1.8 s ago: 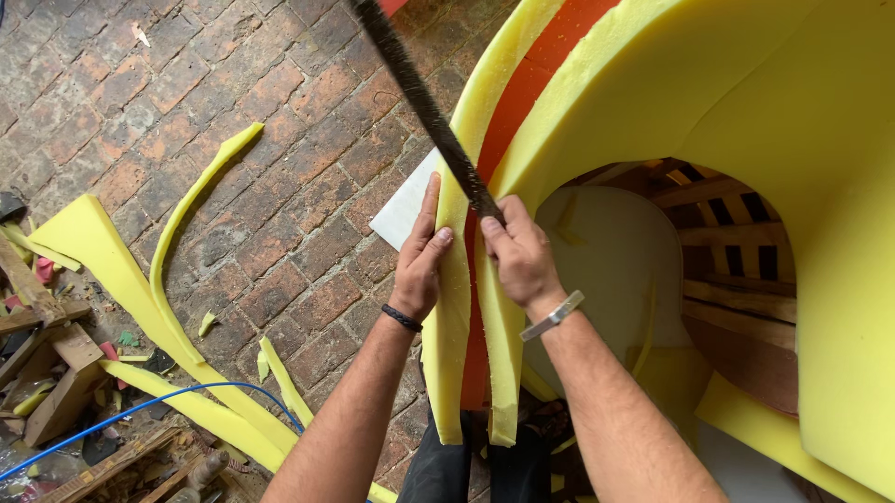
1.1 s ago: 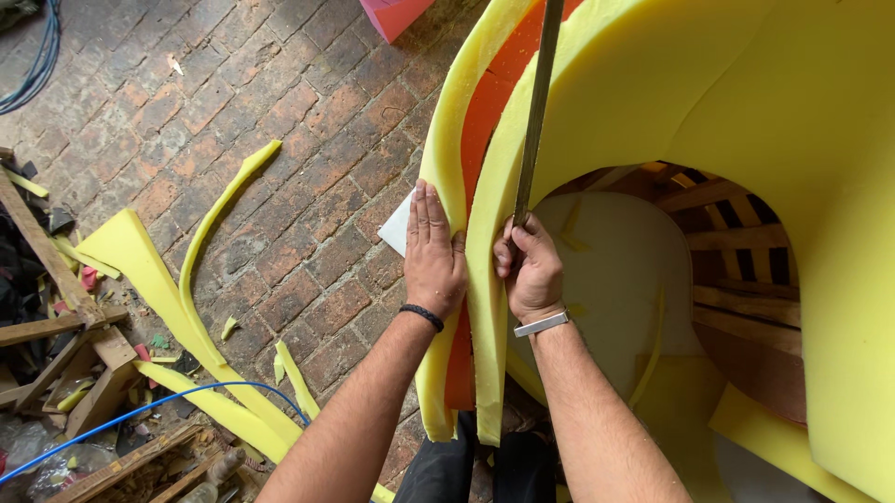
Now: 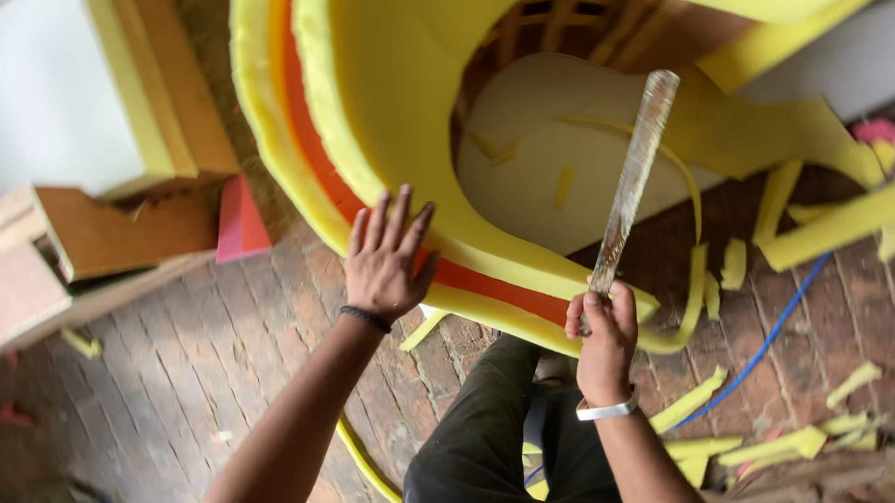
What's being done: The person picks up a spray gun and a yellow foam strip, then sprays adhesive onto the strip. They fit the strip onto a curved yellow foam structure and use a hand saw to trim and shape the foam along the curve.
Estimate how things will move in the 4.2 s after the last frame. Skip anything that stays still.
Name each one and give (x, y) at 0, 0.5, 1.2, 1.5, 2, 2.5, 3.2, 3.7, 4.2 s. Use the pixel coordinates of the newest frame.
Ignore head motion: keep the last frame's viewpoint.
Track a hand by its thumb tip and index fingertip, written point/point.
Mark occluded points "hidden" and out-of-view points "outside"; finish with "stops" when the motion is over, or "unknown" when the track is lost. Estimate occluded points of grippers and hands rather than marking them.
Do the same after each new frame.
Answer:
long metal saw blade: (632, 189) (587, 423) (451, 433) (399, 437) (349, 466) (350, 477) (486, 370) (499, 361) (485, 356)
left hand: (438, 251)/(429, 198) (439, 249)/(436, 190) (415, 286)/(443, 242) (384, 259)/(387, 222) (363, 267)/(395, 224) (334, 297)/(368, 273) (489, 293)/(503, 291) (477, 302)/(490, 300) (472, 301)/(480, 297)
right hand: (589, 293)/(587, 286) (532, 449)/(530, 436) (383, 438)/(390, 422) (332, 440)/(344, 424) (290, 472)/(298, 454) (291, 481)/(303, 462) (411, 361)/(444, 365) (438, 342)/(465, 360) (426, 342)/(452, 356)

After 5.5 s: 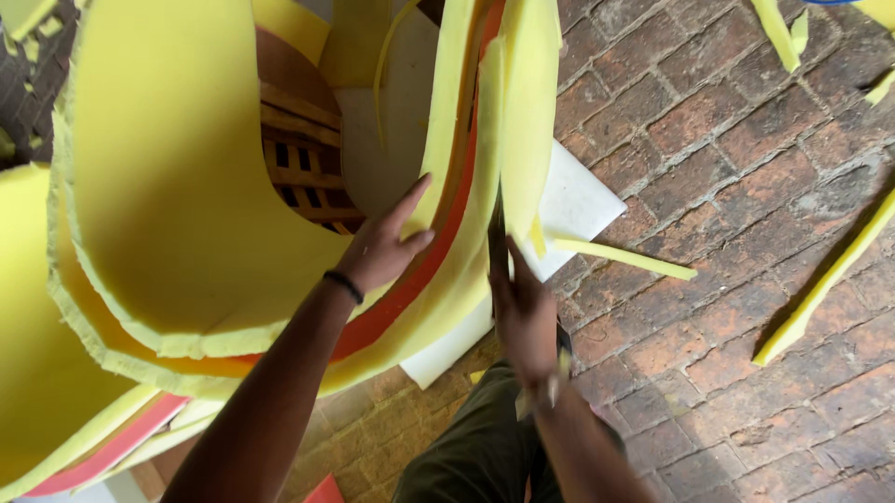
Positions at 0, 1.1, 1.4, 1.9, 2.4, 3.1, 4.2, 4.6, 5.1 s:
long metal saw blade: (498, 224) (462, 282) (445, 319) (453, 358) (619, 307) (414, 148) (371, 221) (368, 204) (281, 303)
thin yellow foam strip: (485, 161) (485, 161) (485, 161) (497, 174) (581, 208) stops
left hand: (431, 233)/(428, 188) (422, 228)/(444, 207) (435, 235)/(450, 218) (463, 263)/(435, 260) (476, 283)/(428, 205) (455, 260)/(431, 226) (422, 299)/(398, 276) (397, 342)/(355, 269) (348, 347)/(324, 305)
right hand: (496, 284)/(509, 251) (435, 371)/(460, 339) (417, 407)/(448, 374) (419, 481)/(455, 446) (527, 380)/(541, 374) (457, 235)/(480, 230) (420, 293)/(422, 266) (430, 286)/(429, 266) (349, 354)/(344, 288)

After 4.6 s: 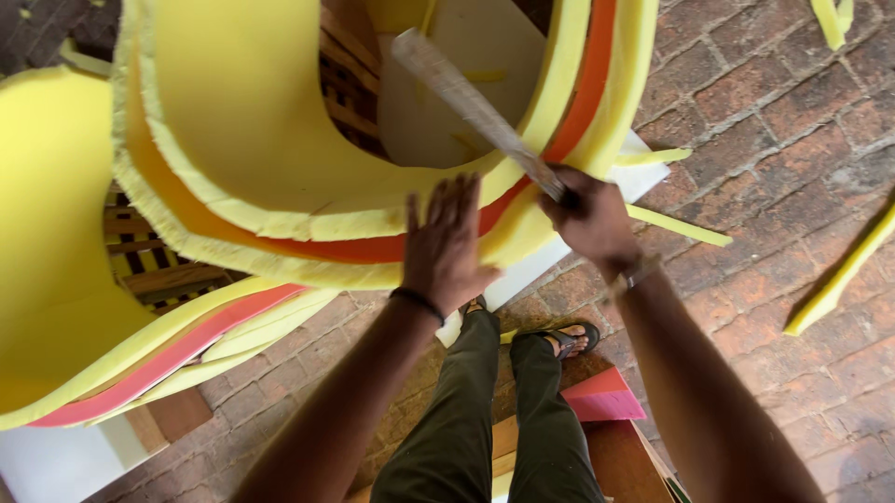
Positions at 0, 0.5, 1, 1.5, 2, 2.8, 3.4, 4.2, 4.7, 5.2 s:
long metal saw blade: (478, 112) (379, 210) (550, 252) (570, 250) (616, 190) (720, 56) (400, 118) (307, 67) (278, 100) (276, 131)
curved yellow foam-covered chair frame: (329, 168) (329, 168) (329, 168) (355, 188) (444, 161) (502, 260) (529, 218) stops
left hand: (495, 259)/(466, 176) (434, 267)/(412, 222) (367, 287)/(353, 188) (293, 256)/(282, 196) (379, 231)/(335, 161) (523, 390)/(486, 327) (308, 133)/(260, 113) (244, 82)/(216, 86) stops
right hand: (533, 204)/(533, 184) (448, 266)/(449, 197) (522, 255)/(541, 236) (530, 252)/(540, 254) (692, 146)/(696, 152) (691, 208)/(697, 187) (460, 158)/(449, 161) (359, 131)/(355, 137) (302, 137)/(311, 150) (308, 167)/(319, 184)

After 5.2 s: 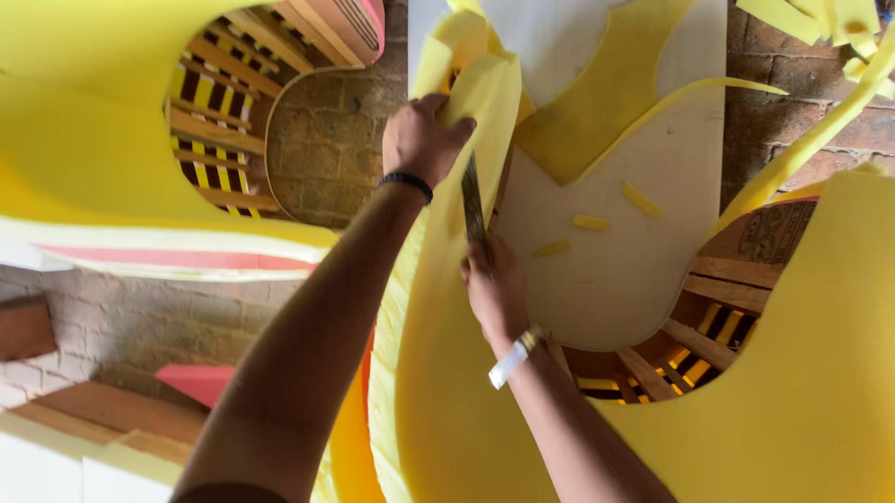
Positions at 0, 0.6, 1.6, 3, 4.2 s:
long metal saw blade: (473, 203) (463, 339) (486, 434) outside outside
long thick yellow foam strip: (461, 112) (435, 204) (383, 264) (370, 440) outside
left hand: (472, 124)/(449, 103) (415, 300)/(381, 273) (397, 294)/(357, 275) (410, 480)/(335, 494) outside
right hand: (474, 265)/(470, 286) (476, 398)/(472, 409) (530, 491)/(523, 473) outside outside

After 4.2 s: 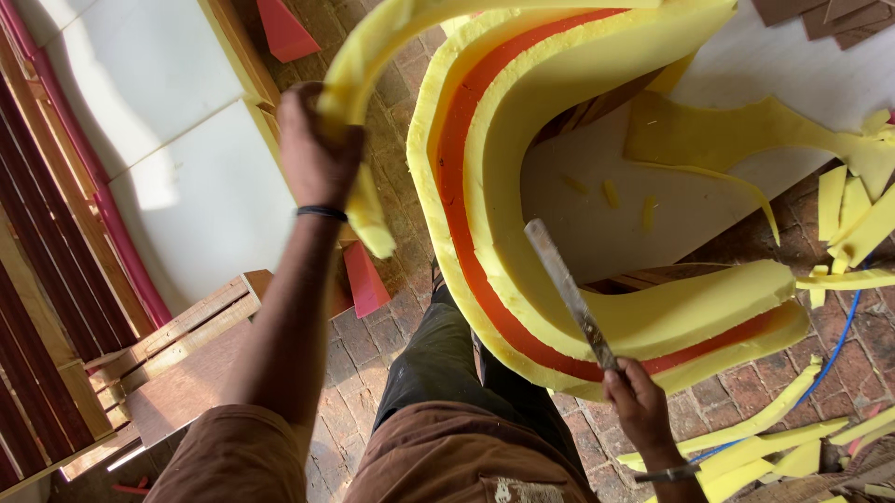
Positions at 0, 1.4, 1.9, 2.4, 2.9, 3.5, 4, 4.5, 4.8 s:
long metal saw blade: (571, 296) (459, 95) (489, 19) (653, 23) (642, 31) (580, 142) (579, 65) (564, 41) (538, 78)
long thick yellow foam strip: (385, 28) (252, 313) stops
left hand: (347, 132)/(311, 95) (437, 170)/(420, 147) (464, 88)/(457, 62) (501, 27)/(508, 23) (503, 36)/(512, 28) (451, 99)/(452, 75) (516, 31)/(510, 14) (542, 26)/(536, 12) (541, 22)/(536, 11)
right hand: (607, 375)/(603, 373) (483, 169)/(495, 171) (485, 110)/(489, 111) (563, 78)/(560, 88) (563, 78)/(554, 90) (552, 203)/(528, 199) (551, 137)/(543, 138) (544, 102)/(538, 110) (528, 124)/(519, 133)

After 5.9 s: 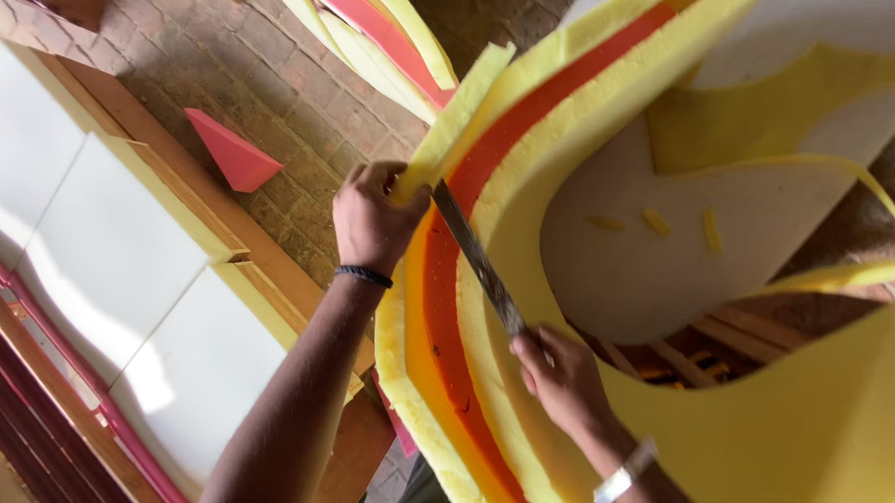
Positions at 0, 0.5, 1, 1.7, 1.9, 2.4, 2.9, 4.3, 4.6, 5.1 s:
long metal saw blade: (475, 256) (450, 270) (449, 299) (466, 359) (483, 374) (423, 384) (523, 443) (430, 299) (414, 312) (502, 420)
long narrow yellow foam strip: (450, 123) (419, 138) (387, 237) (344, 322) (334, 340) (407, 448) (405, 456) outside stops
left hand: (424, 188)/(403, 170) (414, 183)/(389, 167) (401, 281)/(366, 273) (373, 283)/(330, 278) (396, 319)/(333, 308) (420, 381)/(369, 393) (399, 375)/(344, 382) (487, 442)/(417, 406) (528, 421)/(438, 400) (521, 495)/(444, 454)
right hand: (507, 311)/(506, 331) (501, 327)/(505, 348) (517, 360)/(524, 380) (538, 404)/(547, 419) (564, 422)/(568, 435) (535, 435)/(557, 447) (594, 476)/(603, 484) (506, 381)/(518, 375) (500, 389)/(512, 378) (601, 442)/(620, 456)

